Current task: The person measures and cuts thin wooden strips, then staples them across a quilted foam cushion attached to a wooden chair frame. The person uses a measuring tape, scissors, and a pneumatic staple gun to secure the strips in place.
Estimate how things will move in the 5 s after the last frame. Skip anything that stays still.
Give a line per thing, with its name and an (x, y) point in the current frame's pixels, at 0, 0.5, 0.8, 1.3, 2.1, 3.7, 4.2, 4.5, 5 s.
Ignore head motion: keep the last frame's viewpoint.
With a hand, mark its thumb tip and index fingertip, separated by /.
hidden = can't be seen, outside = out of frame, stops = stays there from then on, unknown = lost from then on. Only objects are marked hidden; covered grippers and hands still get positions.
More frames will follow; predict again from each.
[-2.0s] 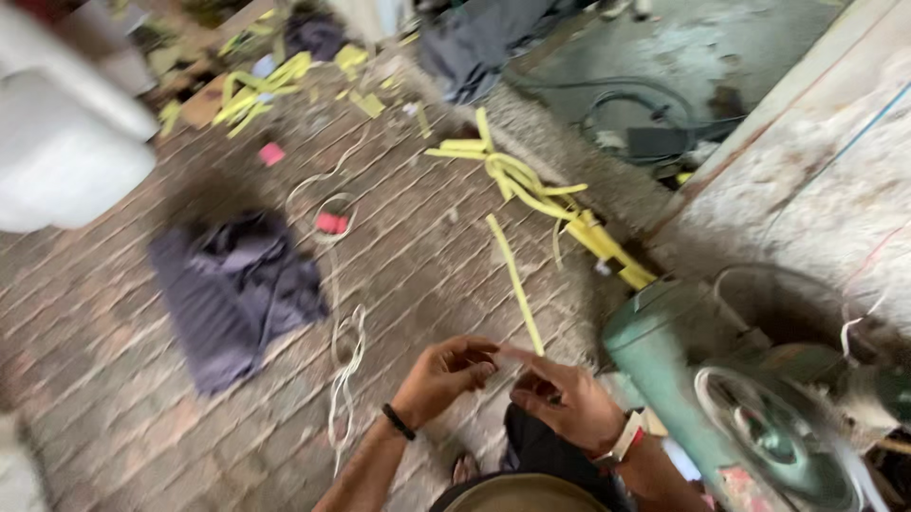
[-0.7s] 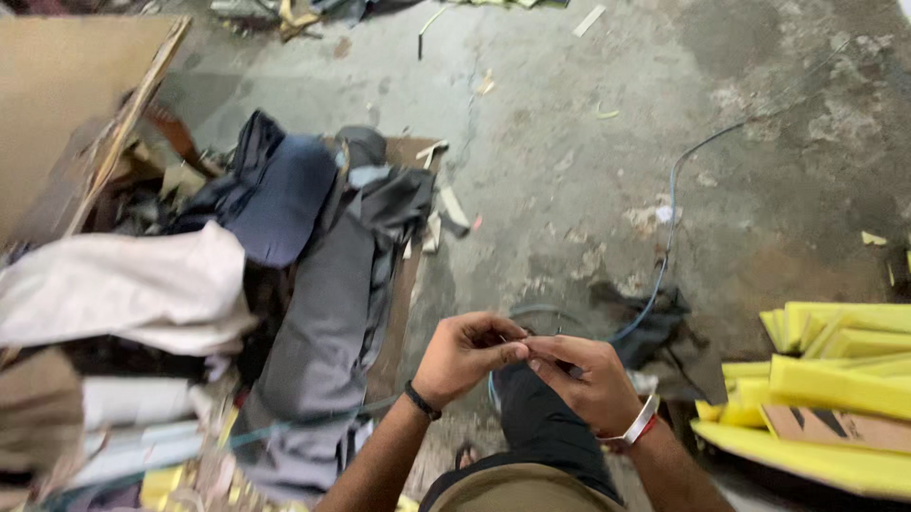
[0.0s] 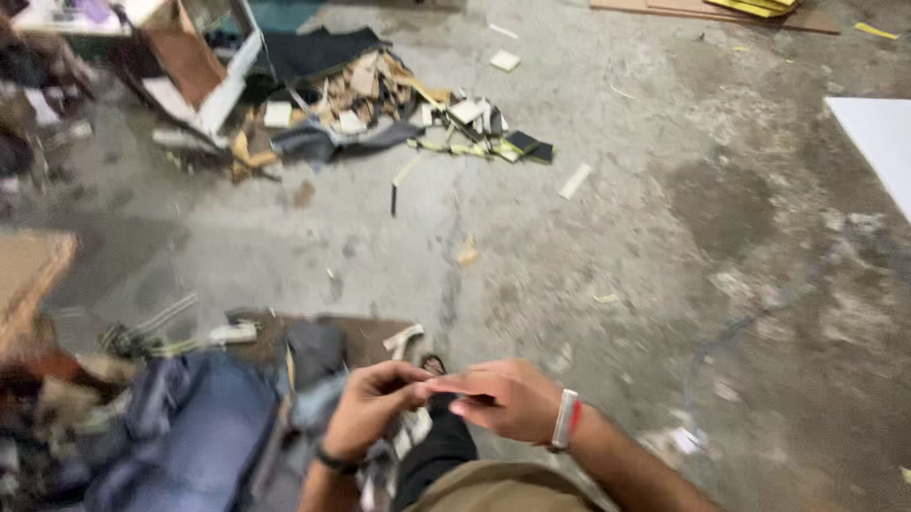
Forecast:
left hand: (421, 382)/(429, 378) (421, 110)/(432, 116) (396, 18)/(406, 28) outside outside unknown
right hand: (459, 405)/(431, 381) (437, 132)/(436, 104) (409, 8)/outside outside outside outside outside outside outside

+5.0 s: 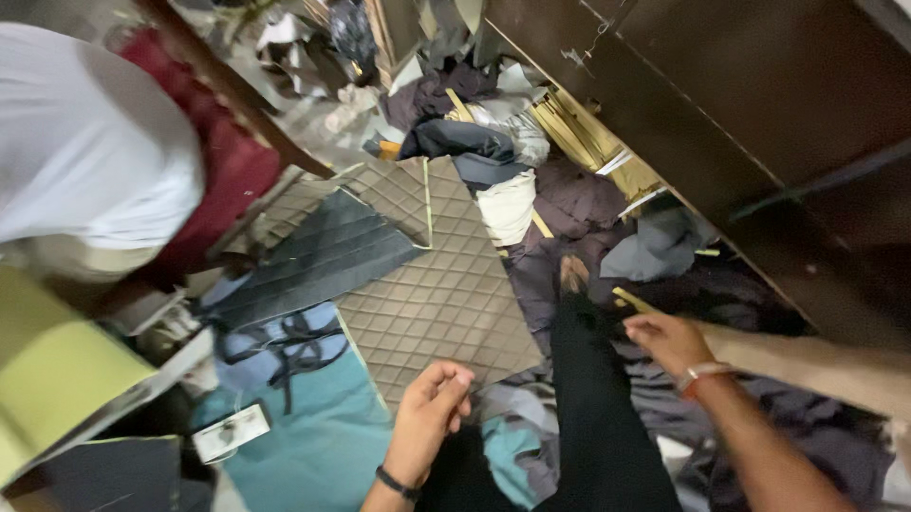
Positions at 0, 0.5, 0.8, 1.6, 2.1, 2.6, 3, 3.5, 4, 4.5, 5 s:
bundle of thin wooden strips: hidden hidden (541, 111) (538, 113) (551, 159) (547, 155) (549, 157) (547, 132) (441, 172) (423, 271) outside
left hand: (465, 378)/(472, 379) (543, 238)/(542, 237) (555, 235)/(555, 236) (534, 256)/(546, 256) (549, 165)/(534, 144) (537, 167)/(524, 154) (543, 166)/(538, 158) (535, 150)/(532, 139) (427, 268)/(413, 257) (428, 357)/(419, 357) outside
right hand: (631, 334)/(628, 325) (567, 169)/(564, 163) (542, 126)/(545, 106) (539, 133)/(546, 109) (558, 160)/(550, 153) (559, 125)/(567, 105) (555, 150)/(549, 162) (544, 149)/(547, 159) (434, 206)/(436, 210) (413, 300)/(426, 280) outside

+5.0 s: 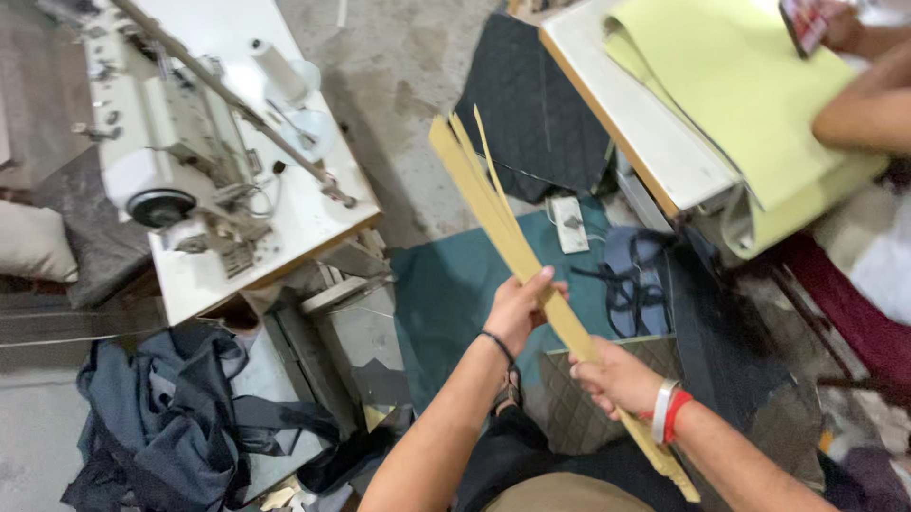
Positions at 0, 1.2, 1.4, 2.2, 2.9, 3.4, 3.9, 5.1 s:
bundle of thin wooden strips: (548, 299) outside outside outside outside outside outside outside
left hand: (546, 273)/(548, 279) outside outside outside outside outside outside outside
right hand: (574, 374)/(573, 363) outside outside outside outside outside outside outside

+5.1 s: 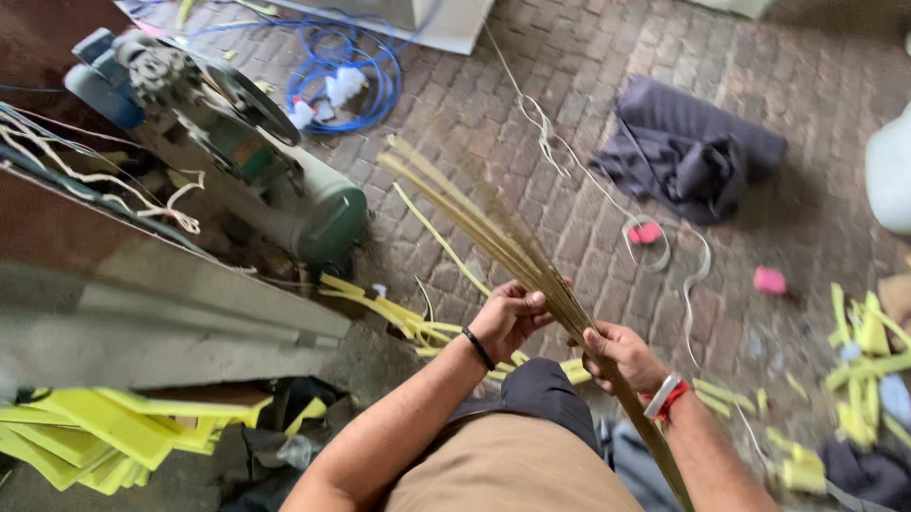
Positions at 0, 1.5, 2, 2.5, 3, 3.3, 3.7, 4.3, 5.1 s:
bundle of thin wooden strips: (555, 299) outside outside outside outside outside outside outside outside
left hand: (540, 290)/(552, 279) outside outside outside outside outside outside outside outside
right hand: (585, 330)/(572, 345) outside outside outside outside outside outside outside outside

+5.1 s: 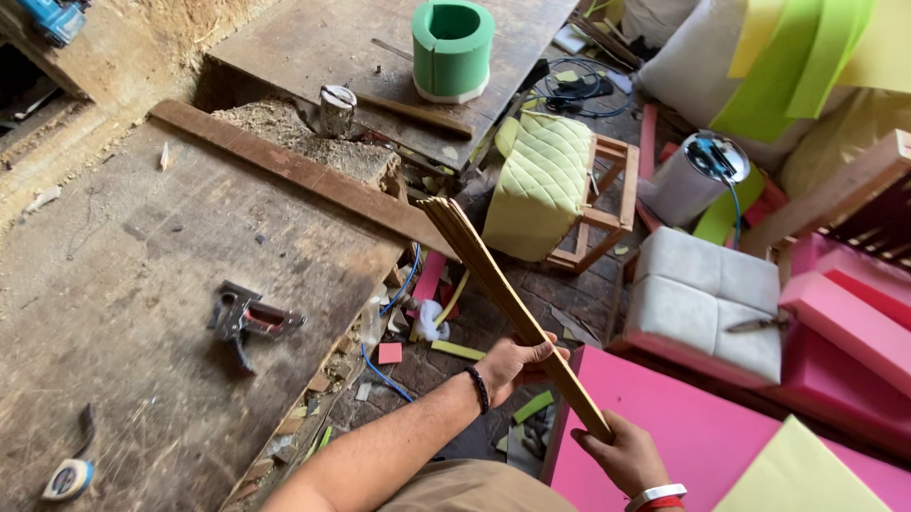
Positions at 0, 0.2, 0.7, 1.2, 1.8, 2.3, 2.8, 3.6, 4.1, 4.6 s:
bundle of thin wooden strips: (520, 313) (509, 243) (464, 171) (457, 63) (487, 15) (478, 71) stops
single thin wooden strip: hidden hidden hidden hidden hidden (485, 56) (444, 94) (341, 268) (331, 260) (331, 260)
small measuring tape: (68, 479) (68, 479) (68, 479) (68, 479) (68, 479) (68, 479) (68, 479) (34, 479) (108, 394) (378, 239)
left hand: (548, 340)/(555, 340) (534, 263)/(542, 267) (423, 195)/(427, 195) (444, 161)/(446, 164) (423, 179)/(430, 180) (432, 178)/(436, 180) (360, 239)/(358, 245) (85, 446)/(31, 456) (134, 387)/(94, 382) (380, 246)/(360, 201)
right hand: (576, 432)/(597, 441) (579, 349)/(588, 339) (498, 210)/(506, 201) (513, 136)/(523, 137) (485, 65)/(486, 67) (496, 70)/(493, 67) (420, 147)/(417, 143) (317, 319)/(327, 329) (341, 288)/(345, 298) (382, 237)/(374, 239)

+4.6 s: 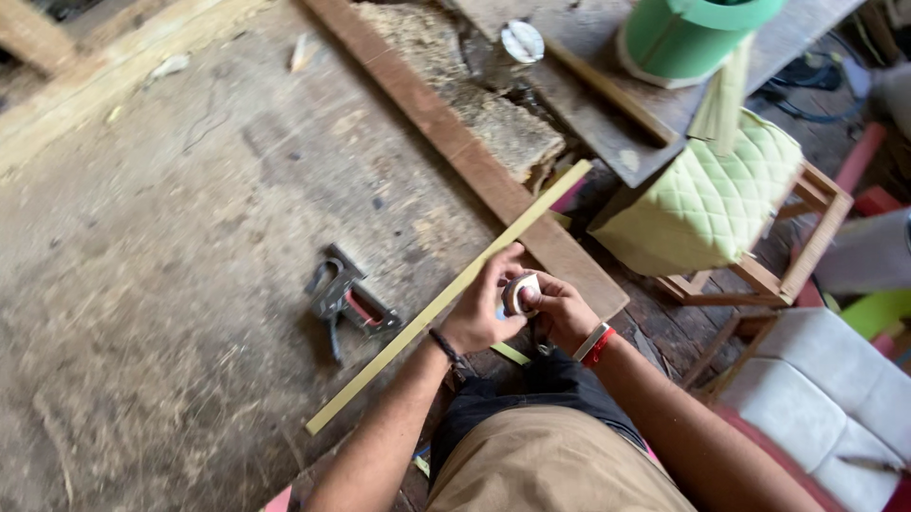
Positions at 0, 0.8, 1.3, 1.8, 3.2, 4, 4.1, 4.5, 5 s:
single thin wooden strip: (453, 294) (453, 294) (446, 297) (447, 300) (693, 327) (785, 336) (774, 333) (736, 345) (740, 330)
small measuring tape: (518, 294) (527, 228) (457, 276) (460, 274) (663, 308) (766, 326) (758, 324) (731, 336) (734, 318)
large metal scissors: (871, 464) (871, 464) (871, 464) (871, 464) (871, 464) (871, 464) (871, 464) (865, 461) (822, 411)
left hand: (520, 312)/(516, 249) (540, 230)/(512, 232) (455, 272)/(455, 271) (464, 265)/(459, 262) (675, 314)/(653, 315) (778, 328)/(762, 325) (771, 326)/(755, 323) (746, 340)/(729, 335) (748, 322)/(728, 319)
right hand: (523, 292)/(509, 280) (566, 198)/(564, 193) (552, 186)/(551, 185) (538, 190)/(539, 186) (846, 354)/(849, 348) (868, 420)/(856, 420) (856, 429)/(852, 439) (838, 436)/(836, 457) (829, 432)/(832, 417)

